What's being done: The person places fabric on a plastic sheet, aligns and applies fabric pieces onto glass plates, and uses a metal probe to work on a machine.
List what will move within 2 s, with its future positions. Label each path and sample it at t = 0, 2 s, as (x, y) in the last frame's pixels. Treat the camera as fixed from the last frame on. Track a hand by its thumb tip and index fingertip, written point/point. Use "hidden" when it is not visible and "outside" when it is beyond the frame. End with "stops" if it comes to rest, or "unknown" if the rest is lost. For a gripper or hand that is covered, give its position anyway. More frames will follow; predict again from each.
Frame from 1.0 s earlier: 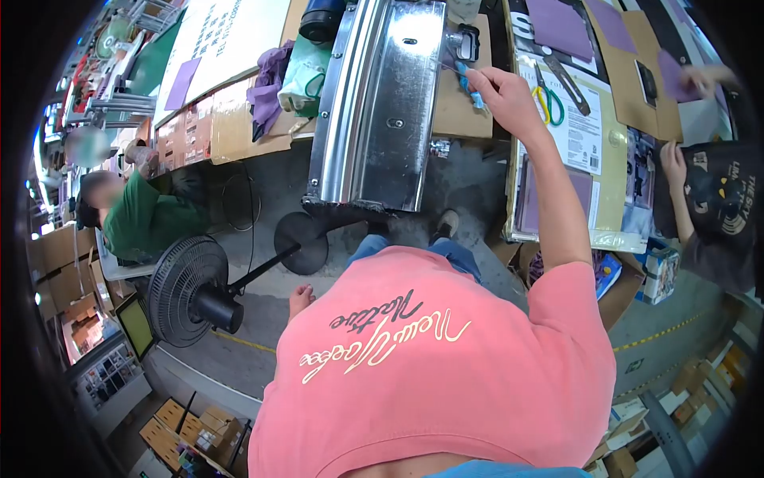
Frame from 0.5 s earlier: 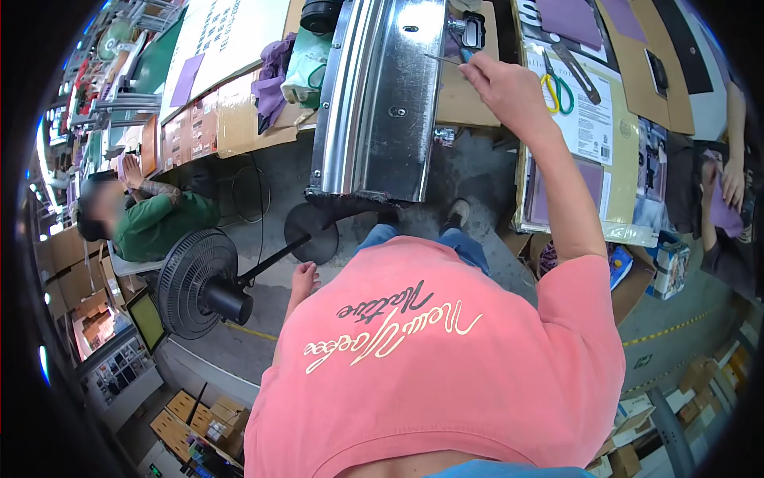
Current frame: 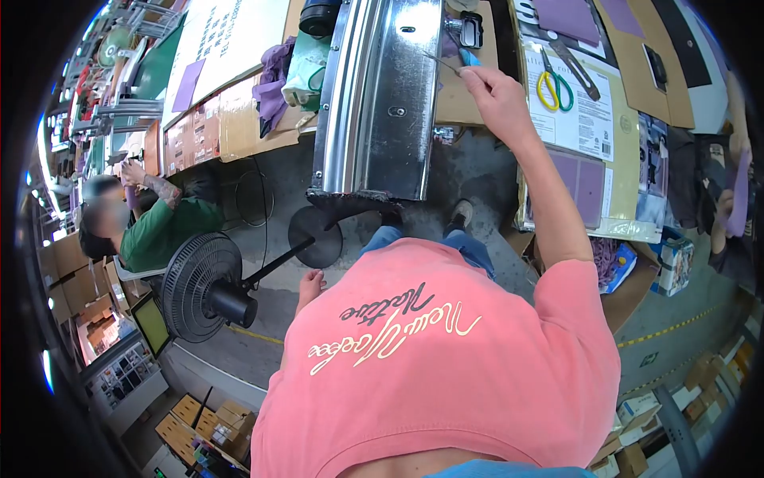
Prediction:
thin metal probe: (452, 68) (464, 55)
right hand: (465, 73)/(468, 74) (475, 59)/(477, 64)

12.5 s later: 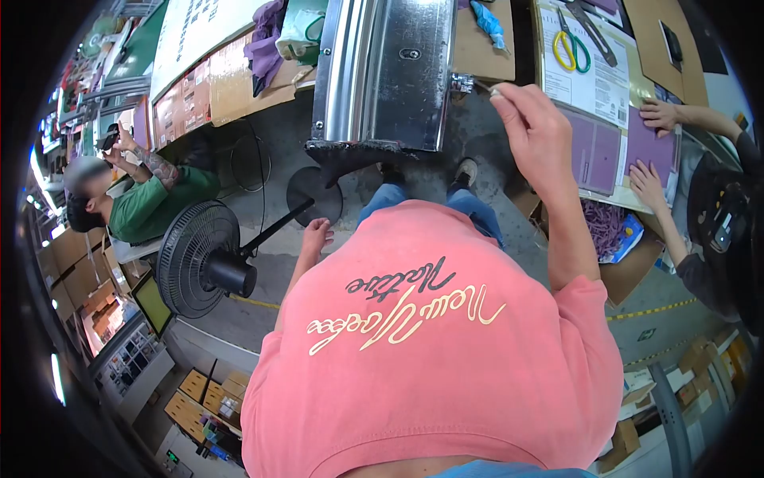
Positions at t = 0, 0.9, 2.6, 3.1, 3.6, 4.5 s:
thin metal probe: (487, 88) (468, 98) (518, 54) (472, 67) (472, 83) (478, 67)
right hand: (502, 103)/(503, 93) (486, 114)/(489, 105) (511, 77)/(514, 74) (483, 77)/(491, 75) (492, 82)/(500, 82) (492, 73)/(497, 71)

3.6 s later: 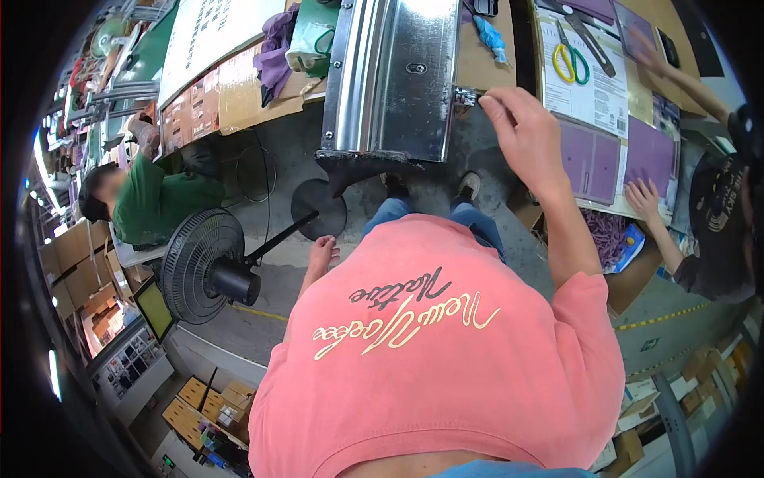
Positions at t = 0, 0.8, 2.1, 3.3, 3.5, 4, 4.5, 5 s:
thin metal probe: (475, 96) (480, 81) (481, 26) (485, 12) (495, 24) (482, 14) (484, 17) (484, 21)
right hand: (493, 95)/(501, 95) (493, 86)/(499, 84) (494, 35)/(493, 29) (499, 25)/(497, 14) (496, 28)/(494, 18) (496, 28)/(494, 23) (493, 25)/(496, 22) (494, 30)/(500, 27)

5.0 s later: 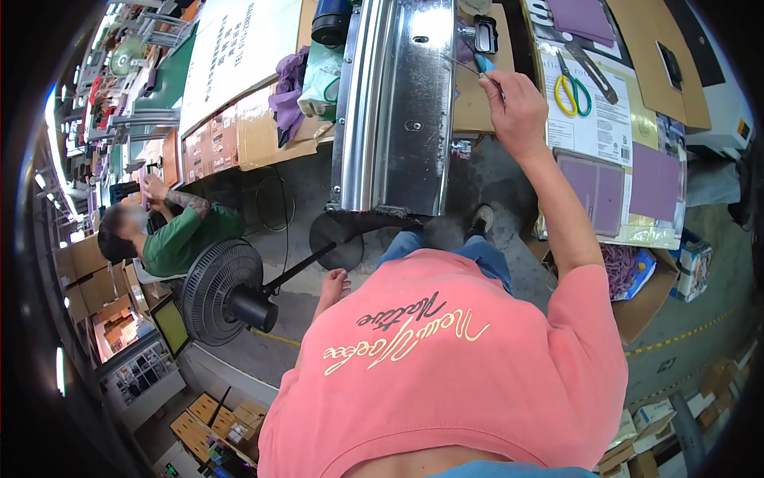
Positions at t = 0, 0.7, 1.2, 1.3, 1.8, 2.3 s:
thin metal probe: (476, 72) (486, 106) (552, 96) hidden hidden hidden
left hand: (340, 263)/(343, 262) (334, 257)/(340, 254) (332, 250)/(340, 246) (331, 249)/(339, 244) (311, 257)/(320, 250) (219, 251)/(235, 232)
right hand: (486, 80)/(492, 77) (489, 111)/(493, 103) (517, 99)/(518, 95) (510, 103)/(511, 98) (467, 99)/(466, 91) (494, 145)/(496, 154)

